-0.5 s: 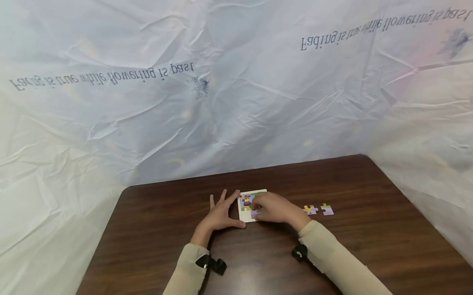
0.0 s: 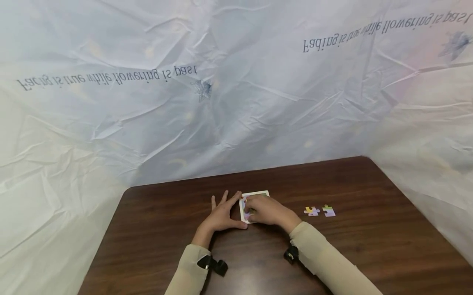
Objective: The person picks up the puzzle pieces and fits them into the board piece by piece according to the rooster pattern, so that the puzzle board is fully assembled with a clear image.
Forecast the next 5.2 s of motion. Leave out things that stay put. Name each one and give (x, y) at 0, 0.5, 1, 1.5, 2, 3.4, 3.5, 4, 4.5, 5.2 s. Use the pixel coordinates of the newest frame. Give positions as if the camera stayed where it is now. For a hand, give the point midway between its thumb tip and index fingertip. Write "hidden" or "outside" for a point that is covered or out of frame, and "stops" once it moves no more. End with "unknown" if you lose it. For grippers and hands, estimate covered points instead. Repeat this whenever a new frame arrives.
yellow and purple puzzle piece: (312, 211) (312, 211) (312, 211) (311, 212) (311, 213) (271, 211) (270, 212) (264, 213) (256, 214) (256, 217)
right hand: (247, 220) (248, 217) (251, 216) (299, 208) (315, 216) (273, 214) (271, 214) (264, 216) (259, 217) (258, 221)

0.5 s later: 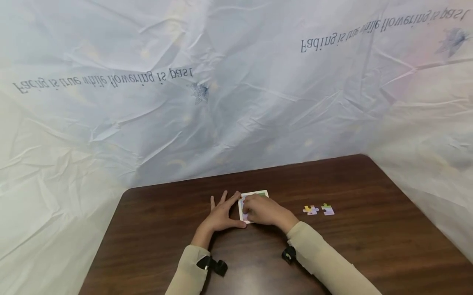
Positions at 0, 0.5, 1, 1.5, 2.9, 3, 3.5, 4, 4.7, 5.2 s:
yellow and purple puzzle piece: (310, 210) (310, 210) (310, 211) (309, 212) (270, 211) (268, 212) (262, 213) (255, 214) stops
right hand: (246, 218) (249, 216) (297, 208) (313, 216) (272, 215) (269, 215) (262, 216) (257, 217) stops

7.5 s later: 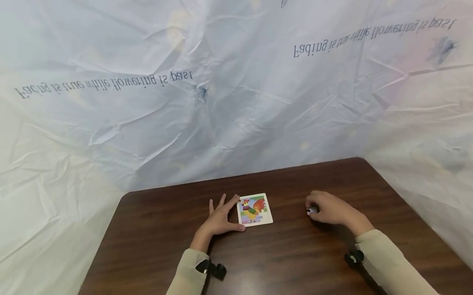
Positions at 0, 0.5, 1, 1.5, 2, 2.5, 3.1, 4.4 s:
green and lavender puzzle piece: (312, 211) (292, 209) (277, 214) (267, 215) (264, 212) stops
right hand: (311, 215) (290, 213) (275, 218) (266, 220) (263, 217) stops

